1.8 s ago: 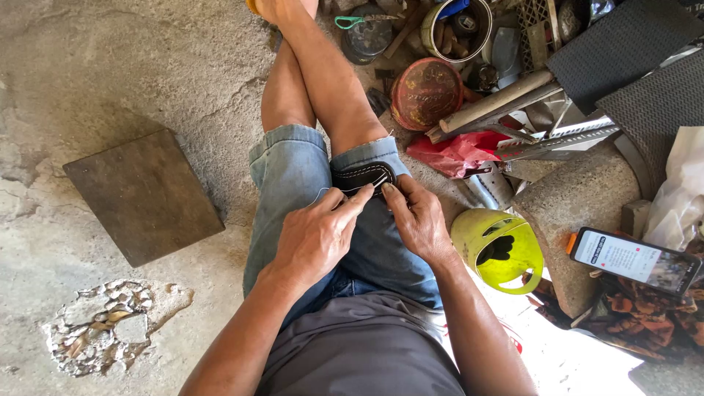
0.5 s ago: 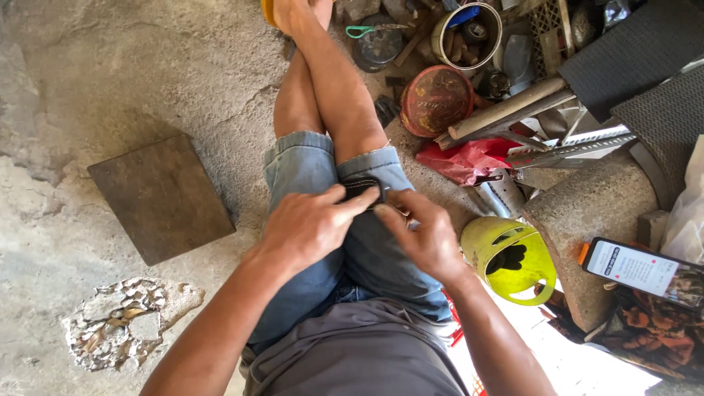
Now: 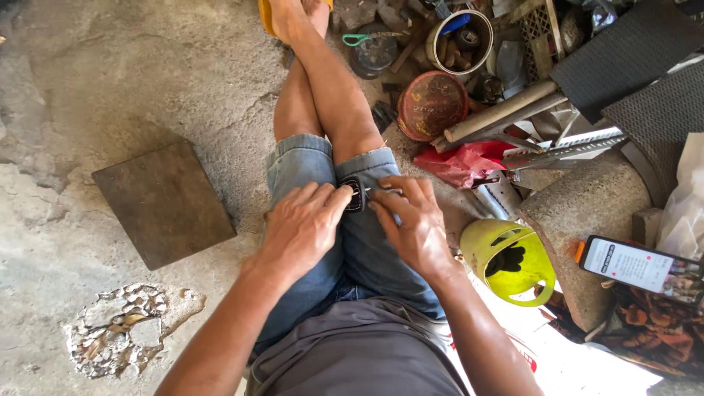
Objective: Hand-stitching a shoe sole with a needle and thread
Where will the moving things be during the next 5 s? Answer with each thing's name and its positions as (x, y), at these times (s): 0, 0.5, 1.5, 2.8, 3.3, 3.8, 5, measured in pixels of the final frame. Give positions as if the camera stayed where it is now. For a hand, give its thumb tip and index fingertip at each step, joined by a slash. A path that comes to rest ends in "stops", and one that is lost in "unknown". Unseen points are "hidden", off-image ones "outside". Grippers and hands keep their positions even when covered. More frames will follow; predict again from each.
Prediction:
metal stitching awl needle: (362, 190) (360, 195) (304, 217) (334, 195) (351, 200) (254, 256) (368, 235)
white thread: (371, 190) (367, 194) (341, 196) (355, 187) (366, 187) (327, 213) (301, 221)
left hand: (341, 206)/(349, 199) (353, 203)/(345, 204) (332, 229)/(297, 238) (343, 186)/(334, 189) (356, 197)/(357, 191) (267, 267)/(270, 265) (359, 221)/(369, 207)
right hand: (375, 203)/(374, 196) (379, 199)/(373, 185) (395, 207)/(383, 197) (363, 206)/(355, 170) (373, 205)/(373, 168) (367, 209)/(370, 195) (428, 215)/(420, 223)

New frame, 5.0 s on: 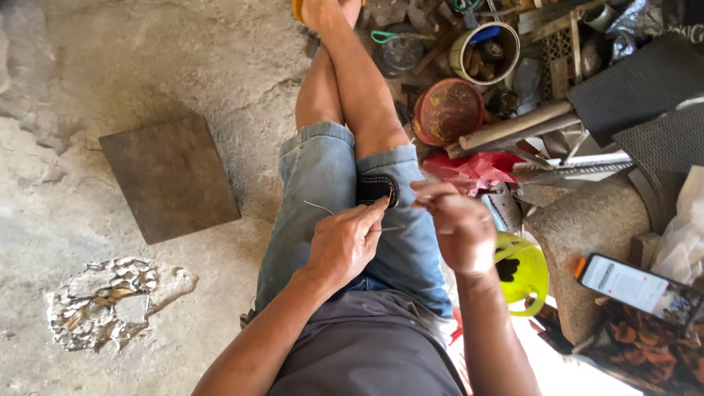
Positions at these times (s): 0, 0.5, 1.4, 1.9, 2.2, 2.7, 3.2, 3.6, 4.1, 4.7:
metal stitching awl needle: (387, 229) (391, 225) (409, 187) (409, 186) (403, 188) (403, 186) (383, 190) stops
white thread: (324, 208) (326, 209) (382, 196) (384, 196) (415, 201) (414, 199) (410, 202) (394, 197) (401, 197) (397, 181)
left hand: (380, 214)/(390, 202) (379, 217)/(395, 203) (383, 213)/(406, 195) (382, 213)/(406, 193) (374, 217)/(402, 194) (378, 210)/(405, 189) (353, 205)/(377, 193) (370, 200)/(365, 202) (371, 197)/(365, 204) (371, 200)/(348, 211)
right hand: (455, 215)/(443, 222) (394, 212)/(408, 206) (409, 195)/(409, 197) (409, 195)/(410, 197) (402, 199)/(409, 204) (406, 199)/(412, 203) (445, 192)/(456, 191) (398, 209)/(398, 203) (421, 187)/(412, 194) (425, 168)/(421, 169)

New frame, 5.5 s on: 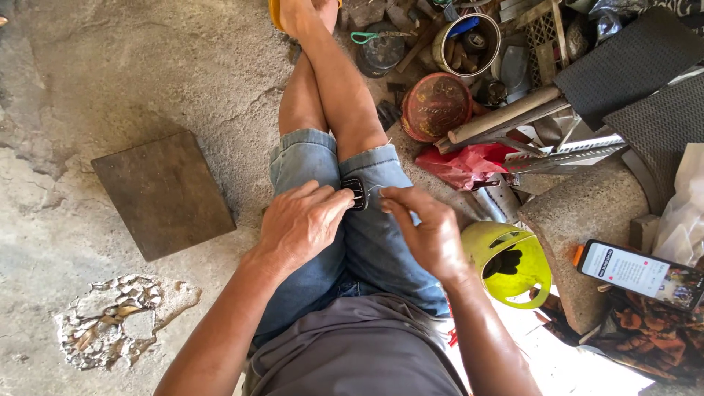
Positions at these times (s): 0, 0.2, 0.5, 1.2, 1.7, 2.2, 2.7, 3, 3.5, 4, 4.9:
metal stitching awl needle: (359, 198) (360, 198) (358, 200) (302, 213) (323, 217) (352, 204) (365, 250) (352, 210) (258, 243) (343, 226) (369, 225)
white thread: (375, 189) (370, 196) (363, 200) (330, 206) (375, 197) (359, 198) (353, 216) (354, 196) (345, 204) (356, 202) (305, 214)
left hand: (347, 202)/(350, 200) (346, 200)/(352, 200) (351, 204)/(346, 206) (339, 218)/(291, 219) (345, 218)/(328, 228) (358, 207)/(355, 204) (364, 231)/(349, 249) (347, 204)/(339, 190) (283, 247)/(285, 247) (340, 218)/(339, 194) (358, 213)/(375, 205)
right hand: (383, 203)/(380, 191) (378, 207)/(374, 194) (372, 215)/(366, 193) (369, 216)/(363, 195) (421, 202)/(420, 173) (354, 214)/(350, 177) (355, 218)/(348, 179) (362, 213)/(360, 170) (448, 194)/(456, 170) (377, 210)/(374, 190) (383, 212)/(387, 189)

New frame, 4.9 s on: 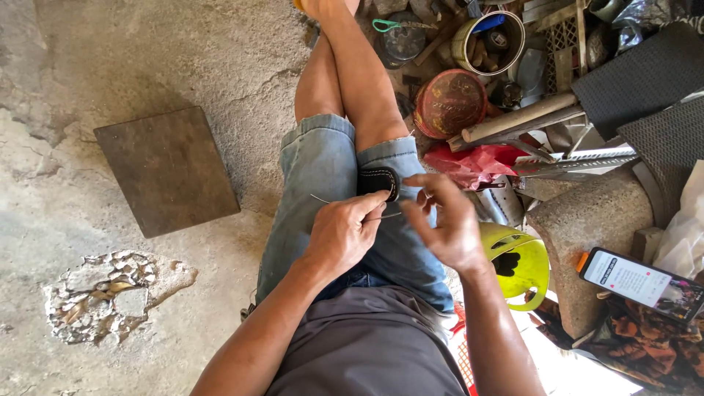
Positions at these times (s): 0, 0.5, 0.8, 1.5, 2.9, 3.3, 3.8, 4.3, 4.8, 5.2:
black shoe sole with white stitching: (376, 185) (379, 183) (376, 184) (370, 308) (419, 293) (402, 254) (389, 220) (393, 211) stops
metal stitching awl needle: (386, 217) (393, 215) (387, 220) hidden (320, 256) (403, 249) (401, 204) (408, 198) (400, 190) (408, 184)
white thread: (322, 200) (398, 201) (396, 192) hidden (416, 289) (409, 240) (427, 213) (426, 210) (412, 203) (416, 188)
left hand: (376, 203)/(394, 197) (384, 200)/(396, 197) (376, 211)/(388, 206) (307, 316)/(300, 261) (316, 292)/(321, 257) (386, 283)/(400, 248) (369, 241)/(388, 209) (371, 232)/(394, 199) (361, 223)/(396, 190) (375, 215)/(409, 182)
right hand: (402, 204)/(409, 182) (394, 203)/(408, 202) (398, 195)/(405, 200) (470, 308)/(457, 309) (461, 283)/(465, 266) (425, 242)/(434, 241) (405, 210)/(429, 231) (406, 209)/(427, 230) (400, 201)/(412, 218) (407, 203)/(416, 213)

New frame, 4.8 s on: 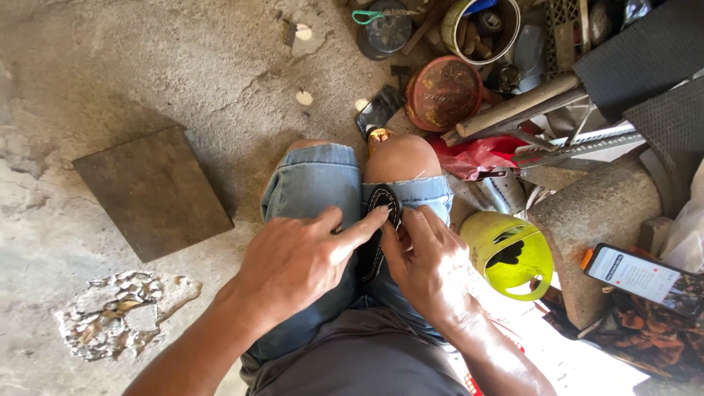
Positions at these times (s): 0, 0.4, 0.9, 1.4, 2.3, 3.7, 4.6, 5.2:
black shoe sole with white stitching: (375, 235) (378, 235) (364, 240) (370, 250) (378, 257) (366, 221) (367, 244) (366, 241)
metal stitching awl needle: (388, 209) (397, 202) (363, 209) (372, 210) hidden (375, 273) (252, 250) (372, 239)
white thread: (401, 223) (405, 207) (409, 203) (409, 255) hidden (370, 223) (337, 214) (378, 205)
left hand: (349, 247)/(384, 210) (364, 238)/(397, 200) (335, 226)/(355, 218) (360, 219)/(361, 217) (366, 215)/(324, 230) (368, 251)/(352, 276) (274, 249)/(276, 244) (366, 220)/(372, 212)
right hand: (389, 222)/(402, 240) (396, 223)/(406, 233) (467, 206)/(476, 197) (423, 287)/(413, 286) (417, 223)/(371, 206) (379, 216)/(390, 220) (404, 208)/(404, 218) (393, 221)/(400, 197)

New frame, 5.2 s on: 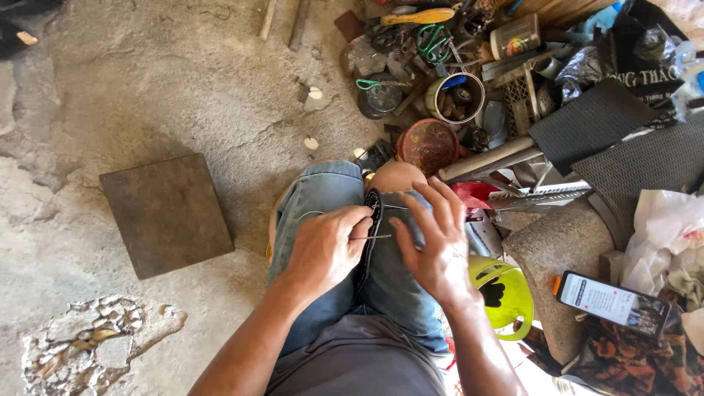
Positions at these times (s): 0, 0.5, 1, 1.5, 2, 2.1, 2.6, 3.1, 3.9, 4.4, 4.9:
black shoe sole with white stitching: (367, 242) (374, 233) (379, 225) (374, 237) (405, 292) (419, 305) (429, 290) (430, 283) (424, 283) (423, 284) (392, 280)
metal stitching awl needle: (374, 238) (384, 231) (383, 229) (386, 232) (406, 241) (414, 249) (409, 245) (425, 232) (424, 229) (424, 226) hidden
white thread: (380, 208) (317, 215) (398, 224) (317, 215) (408, 229) (411, 247) (420, 233) (402, 232) (399, 230) (400, 228) hidden
left hand: (369, 220)/(374, 215) (369, 222)/(383, 222) (370, 217)/(385, 217) (368, 224)/(382, 221) (395, 259)/(394, 272) (406, 267)/(391, 292) (383, 270)/(401, 239) (392, 263)/(419, 234) (388, 259)/(418, 230) (390, 241)/(428, 228) (368, 223)/(395, 214)
right hand: (393, 218)/(400, 195) (439, 209)/(425, 232) (391, 234)/(401, 230) (379, 233)/(396, 241) (422, 259)/(421, 260) (419, 272)/(426, 275) (425, 253)/(439, 272) (426, 246)/(443, 266) (423, 246)/(434, 257) (424, 249)/(427, 238) (386, 254)/(402, 226)

